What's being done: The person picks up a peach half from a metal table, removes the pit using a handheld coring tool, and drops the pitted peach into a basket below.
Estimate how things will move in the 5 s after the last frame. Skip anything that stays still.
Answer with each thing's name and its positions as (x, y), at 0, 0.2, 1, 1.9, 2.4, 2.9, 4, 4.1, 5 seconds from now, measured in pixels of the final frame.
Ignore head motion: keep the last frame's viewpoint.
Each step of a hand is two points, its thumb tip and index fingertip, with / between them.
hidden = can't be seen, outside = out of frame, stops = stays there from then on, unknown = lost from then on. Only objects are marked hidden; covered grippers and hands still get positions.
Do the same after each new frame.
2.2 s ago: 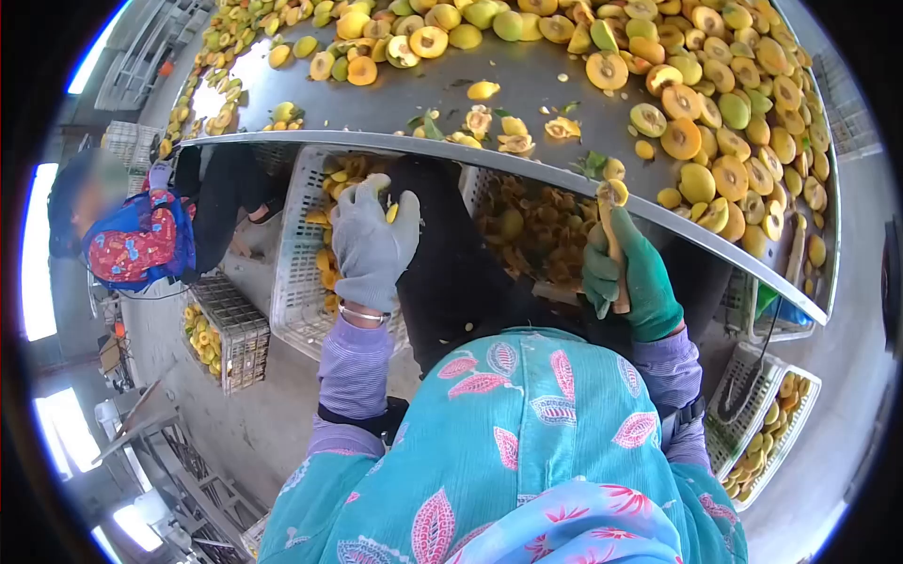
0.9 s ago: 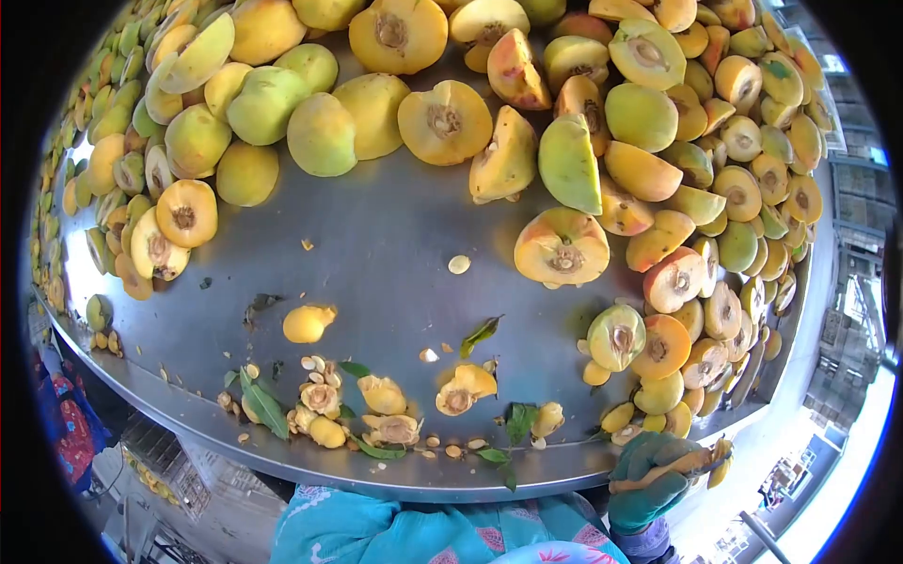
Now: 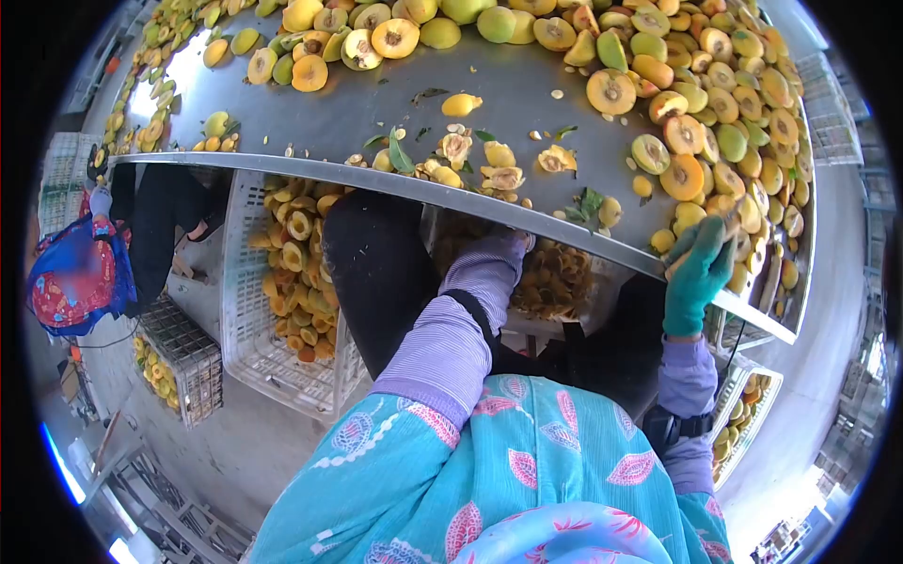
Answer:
wooden-handled coring tool: (701, 245) (725, 223) (614, 310) outside outside (640, 68) (615, 301) (615, 282) (572, 277)
yellow peach half: hidden hidden hidden hidden hidden hidden (408, 133) (451, 166) (588, 261)
left hand: (544, 271)/(543, 256) (555, 295)/(556, 276) (277, 154)/(254, 142) outside outside (640, 38)/(645, 10) (432, 117)/(404, 102) (462, 155)/(446, 126) (587, 215)/(597, 230)
right hand: (716, 218)/(701, 221) (712, 216)/(699, 219) (599, 324)/(621, 305) outside outside (640, 91)/(654, 75) (600, 321)/(613, 303) (598, 305)/(607, 288) (560, 299)/(568, 282)

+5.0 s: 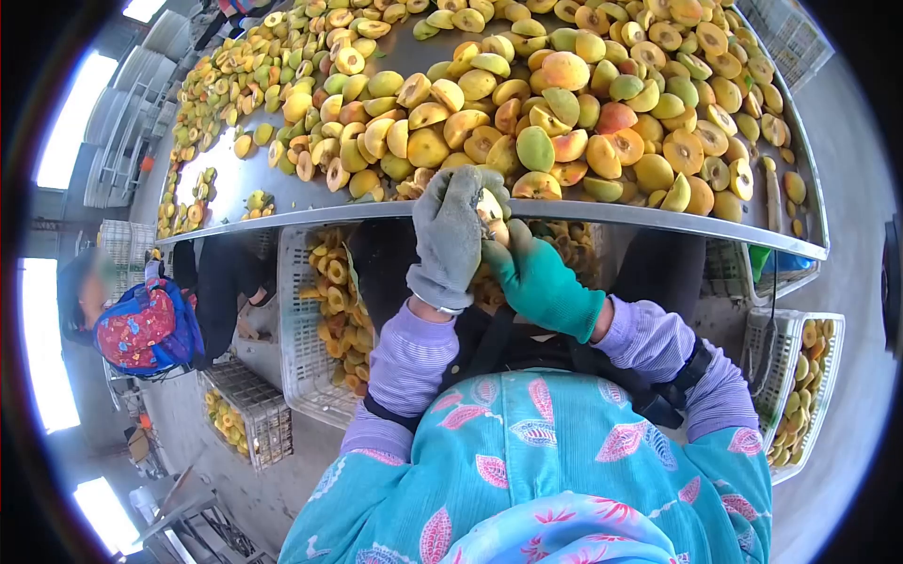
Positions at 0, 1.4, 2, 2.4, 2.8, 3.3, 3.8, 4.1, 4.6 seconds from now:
wooden-handled coring tool: (498, 233) (496, 209) (464, 278) (459, 265) (454, 256) (500, 236) (462, 196) (466, 204) (482, 228)
yellow peach half: (488, 209) (502, 178) (443, 223) (427, 209) (424, 209) hidden hidden hidden hidden
yellow peach half: hidden hidden hidden hidden hidden (356, 123) (445, 174) (454, 177) (487, 175)
left hand: (465, 173)/(490, 184) (528, 140)/(526, 173) (461, 181)/(466, 209) (448, 185)/(460, 207) (388, 170)/(417, 173) (365, 122)/(365, 104) (426, 146)/(447, 145) (437, 149)/(454, 151) (492, 152)/(495, 152)
right hand: (488, 250)/(501, 240) (482, 198)/(472, 229) (445, 231)/(445, 277) (442, 219)/(441, 265) (449, 215)/(447, 259) (489, 232)/(494, 254) (451, 203)/(470, 209) (454, 213)/(468, 215) (478, 190)/(462, 229)

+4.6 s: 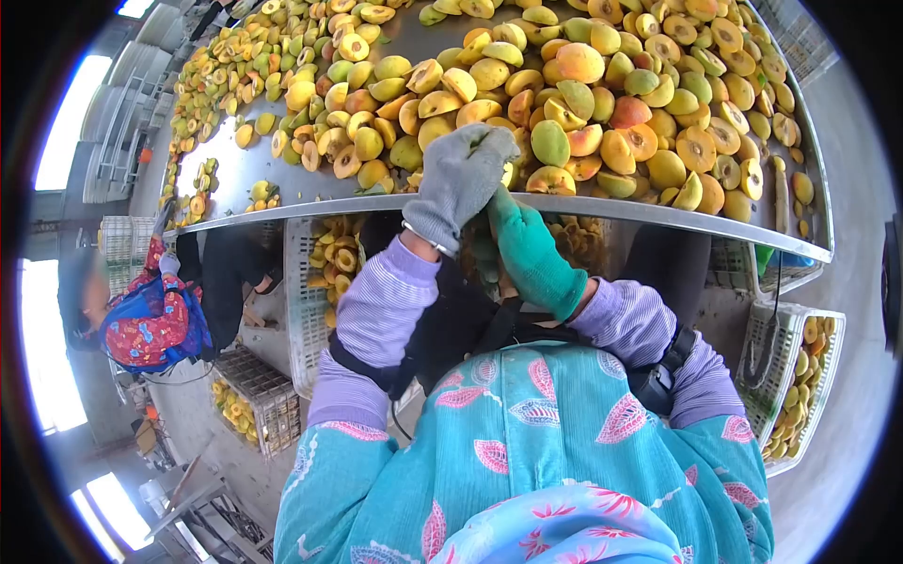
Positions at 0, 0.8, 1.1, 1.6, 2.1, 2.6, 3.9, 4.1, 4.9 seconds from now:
wooden-handled coring tool: (498, 226) (494, 210) (499, 229) (501, 226) (516, 227) (514, 218) (460, 179) (471, 189) (501, 225)
yellow peach half: (504, 172) (483, 188) (492, 182) (507, 165) (518, 165) (513, 157) hidden hidden hidden
yellow peach half: (367, 142) (367, 142) (367, 142) (367, 142) (367, 142) (367, 142) (428, 165) (440, 173) (491, 173)
left hand: (509, 150)/(511, 149) (480, 170)/(501, 165) (483, 150)/(506, 164) (515, 134)/(527, 159) (523, 138)/(527, 162) (503, 122)/(522, 133) (417, 156)/(429, 126) (449, 174)/(438, 143) (480, 135)/(508, 150)
right hand: (495, 188)/(478, 227) (493, 202)/(485, 233) (487, 200)/(475, 247) (504, 174)/(484, 215) (508, 174)/(488, 213) (504, 161)/(483, 204) (443, 177)/(460, 183) (458, 196)/(471, 204) (487, 195)/(475, 235)

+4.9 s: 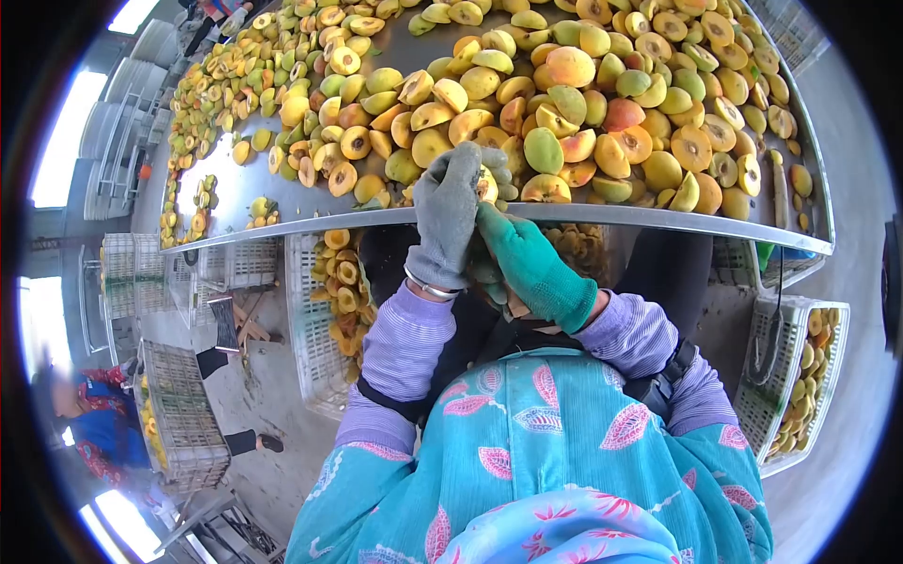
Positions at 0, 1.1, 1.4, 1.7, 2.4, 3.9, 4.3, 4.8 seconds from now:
wooden-handled coring tool: (495, 237) (474, 215) (486, 220) (486, 223) (494, 243) (447, 203) (477, 217) (491, 257)
yellow peach half: (370, 188) (390, 178) (459, 205) (476, 193) (492, 202) hidden hidden hidden
yellow peach half: hidden hidden hidden hidden hidden (420, 195) (465, 187) (473, 192)
left hand: (470, 149)/(500, 162) (379, 171)/(400, 152) (476, 198)/(470, 175) (457, 171)/(479, 169) (508, 182)/(521, 190) (422, 189)/(415, 164) (437, 156)/(472, 159) (449, 157)/(495, 173)
right hand: (480, 208)/(470, 248) (462, 221)/(472, 235) (474, 224)/(486, 233) (476, 219)/(468, 244) (486, 216)/(476, 262) (437, 216)/(463, 222) (465, 213)/(462, 226) (489, 207)/(479, 254)

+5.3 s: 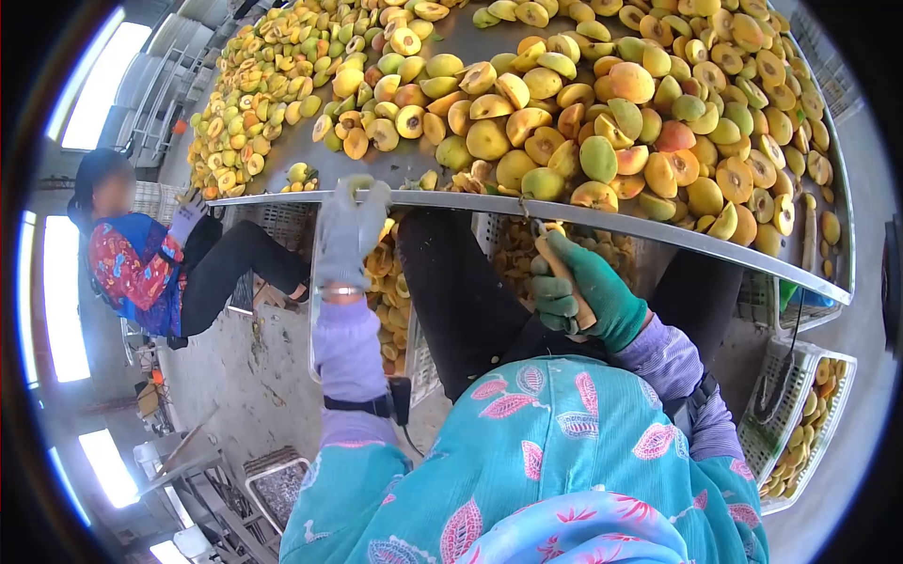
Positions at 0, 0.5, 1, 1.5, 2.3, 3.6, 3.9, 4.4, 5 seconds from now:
wooden-handled coring tool: (559, 271) (502, 204) (520, 207) (534, 248) (493, 276) (531, 231) (532, 240) (552, 249) (548, 246)
yellow peach half: hidden (421, 154) (508, 183) (541, 181) (429, 222) hidden hidden hidden hidden
yellow peach half: hidden hidden (409, 136) (409, 136) (409, 136) (524, 199) (525, 200) (556, 200) (534, 188)
left hand: (376, 176)/(367, 167) (436, 163)/(432, 142) (517, 179)/(513, 165) (540, 146)/(559, 169) (396, 198)/(422, 190) (506, 170)/(532, 174) (504, 179)/(522, 176) (553, 157)/(568, 182) (547, 168)/(559, 178)
right hand: (557, 228)/(545, 268) (493, 212)/(502, 217) (512, 213)/(518, 220) (540, 200)/(515, 242) (496, 230)/(492, 280) (516, 226)/(513, 233) (525, 219)/(508, 244) (550, 204)/(526, 252) (534, 195)/(518, 243)

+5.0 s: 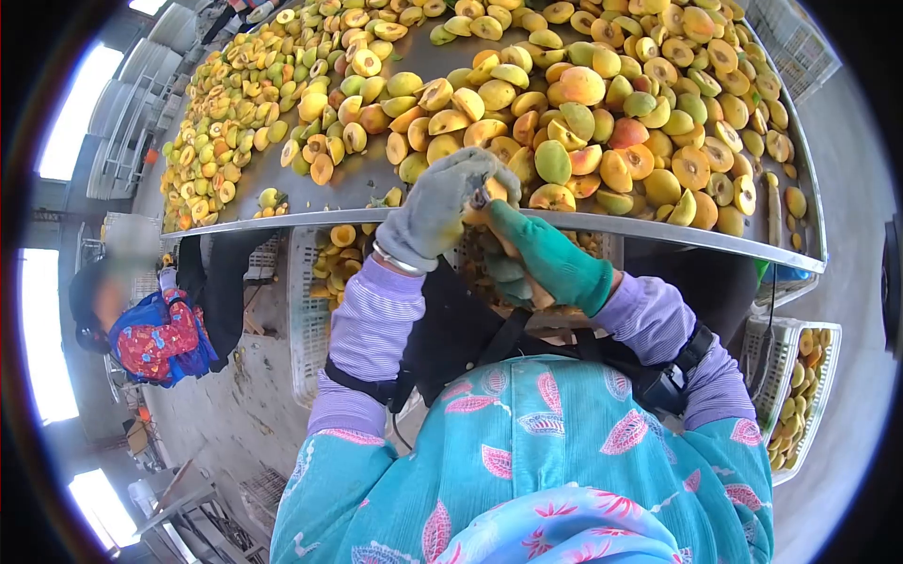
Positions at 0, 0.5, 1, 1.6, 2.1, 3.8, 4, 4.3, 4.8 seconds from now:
wooden-handled coring tool: (508, 248) (486, 247) (455, 271) (501, 241) (470, 207) (486, 235) (520, 273) (517, 244) (468, 197)
yellow peach half: (488, 195) (460, 198) (417, 224) hidden hidden hidden hidden hidden hidden
yellow peach half: hidden hidden hidden (401, 160) (455, 186) (451, 182) (327, 226) hidden hidden
yellow peach half: hidden hidden hidden hidden hidden hidden hidden (414, 129) (456, 174)
left hand: (499, 174)/(512, 183) (451, 168)/(473, 183) (390, 193)/(415, 195) (412, 156)/(412, 142) (472, 180)/(467, 166) (425, 154)/(456, 155) (349, 208)/(338, 209) (423, 135)/(408, 123) (470, 182)/(462, 159)
right hand: (490, 201)/(479, 248) (478, 207)/(471, 249) (442, 231)/(449, 279) (487, 203)/(487, 235) (462, 212)/(472, 217) (484, 192)/(475, 236) (510, 235)/(505, 273) (507, 208)/(505, 244) (459, 201)/(470, 209)

